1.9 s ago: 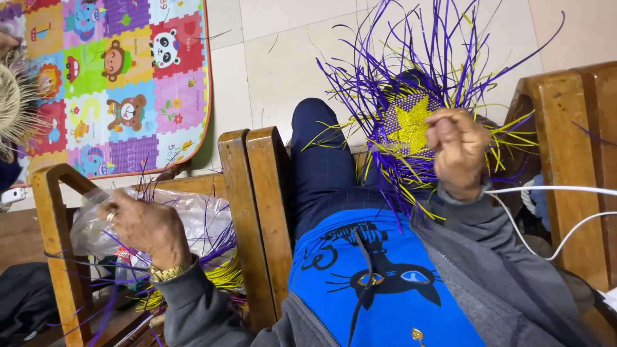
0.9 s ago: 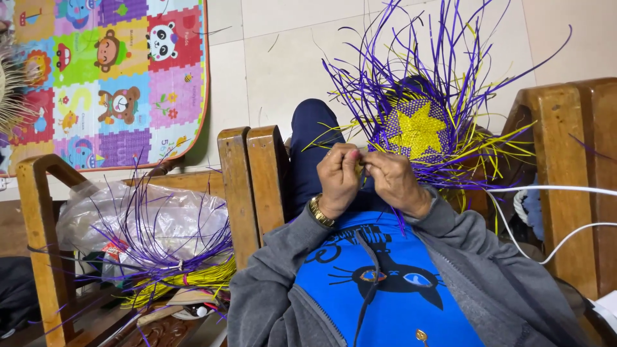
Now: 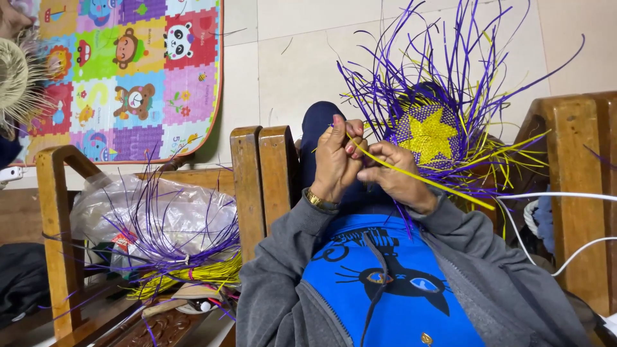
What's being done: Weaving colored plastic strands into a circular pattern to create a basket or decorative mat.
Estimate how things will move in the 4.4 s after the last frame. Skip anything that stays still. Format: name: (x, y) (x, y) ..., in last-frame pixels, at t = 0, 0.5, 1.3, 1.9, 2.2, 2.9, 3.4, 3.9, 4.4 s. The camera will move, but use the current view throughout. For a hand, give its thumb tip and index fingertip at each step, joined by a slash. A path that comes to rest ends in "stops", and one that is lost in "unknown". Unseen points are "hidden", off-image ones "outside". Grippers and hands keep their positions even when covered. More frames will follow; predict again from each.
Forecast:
yellow plastic strand: (410, 174) (341, 178) (364, 204) (336, 218) (334, 220) (313, 238) (352, 227) (347, 235) (384, 166)
purple plastic strand: (359, 159) (349, 147) (376, 151) (364, 165) (333, 160) (415, 141) (462, 198) (470, 96) (452, 199)
left hand: (336, 113)/(352, 133) (285, 118)/(294, 132) (365, 158)/(365, 155) (330, 190)/(331, 194) (320, 183)/(321, 186) (337, 169)/(336, 162) (360, 139)/(382, 128) (397, 165)/(390, 127) (373, 176)/(374, 176)
right hand: (357, 173)/(363, 156) (383, 149)/(379, 145) (396, 144)/(389, 143) (451, 113)/(442, 114) (435, 125)/(430, 122) (427, 128)/(424, 126) (392, 162)/(395, 156) (385, 167)/(384, 167) (403, 151)/(405, 149)

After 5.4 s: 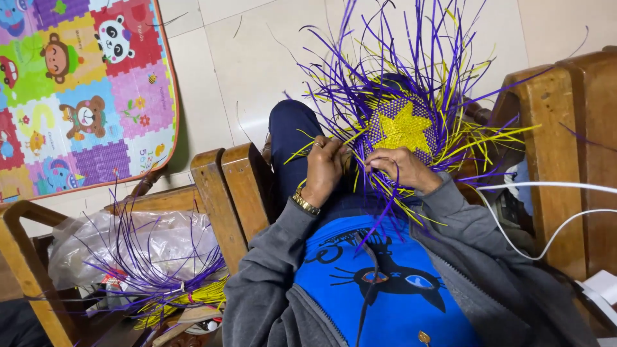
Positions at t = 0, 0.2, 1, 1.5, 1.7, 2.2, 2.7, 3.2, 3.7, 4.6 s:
purple and yellow woven piece with star pattern: (403, 129) (405, 129) (409, 117) (416, 111) (419, 112) (407, 124) (414, 115) stops
yellow plastic strand: (355, 175) (357, 176) (367, 168) hidden hidden hidden hidden hidden hidden hidden
purple plastic strand: (393, 193) (395, 190) (423, 126) (384, 89) hidden hidden hidden hidden hidden hidden
left hand: (344, 146)/(342, 145) (344, 149)/(343, 146) (377, 126)/(380, 132) (383, 121)/(381, 123) (378, 121)/(376, 114) (370, 133)/(360, 120) (370, 133)/(368, 134) (370, 130)/(374, 133) (366, 132)/(369, 135) (369, 136)/(373, 134)
right hand: (370, 161)/(362, 163) (373, 161)/(364, 162) (396, 111)/(396, 114) (389, 117)/(387, 116) (377, 114)/(376, 113) (392, 56)/(393, 56) (384, 116)/(383, 114) (378, 120)/(378, 121) (377, 122)/(375, 121) (393, 109)/(391, 123)

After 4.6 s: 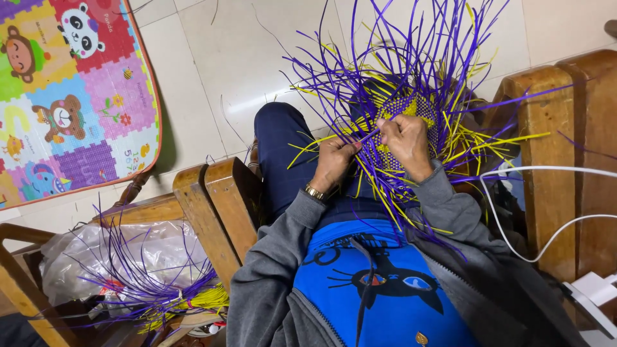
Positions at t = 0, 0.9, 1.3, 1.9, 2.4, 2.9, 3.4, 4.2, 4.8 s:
left hand: (360, 145)/(364, 142) (360, 142)/(362, 142) (359, 144)/(362, 143) (353, 141)/(358, 147) (357, 139)/(361, 143) (359, 142)/(362, 143) (360, 145)/(361, 147) (366, 135)/(368, 133) (368, 133)/(365, 138)
right hand: (384, 120)/(382, 135) (374, 184)/(370, 184) (402, 135)/(399, 145) (371, 132)/(367, 137) (371, 134)/(367, 139) (365, 148)/(361, 136) (364, 136)/(360, 138) (371, 127)/(366, 130) (376, 125)/(369, 129)

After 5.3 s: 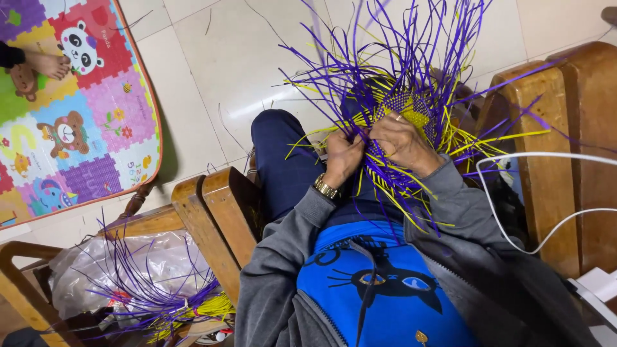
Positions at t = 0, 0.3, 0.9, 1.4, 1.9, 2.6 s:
right hand: (376, 135)/(367, 138) (369, 126)/(364, 134) (390, 125)/(393, 130) (380, 138)/(361, 143) (377, 138)/(368, 137) (376, 130)/(369, 129)

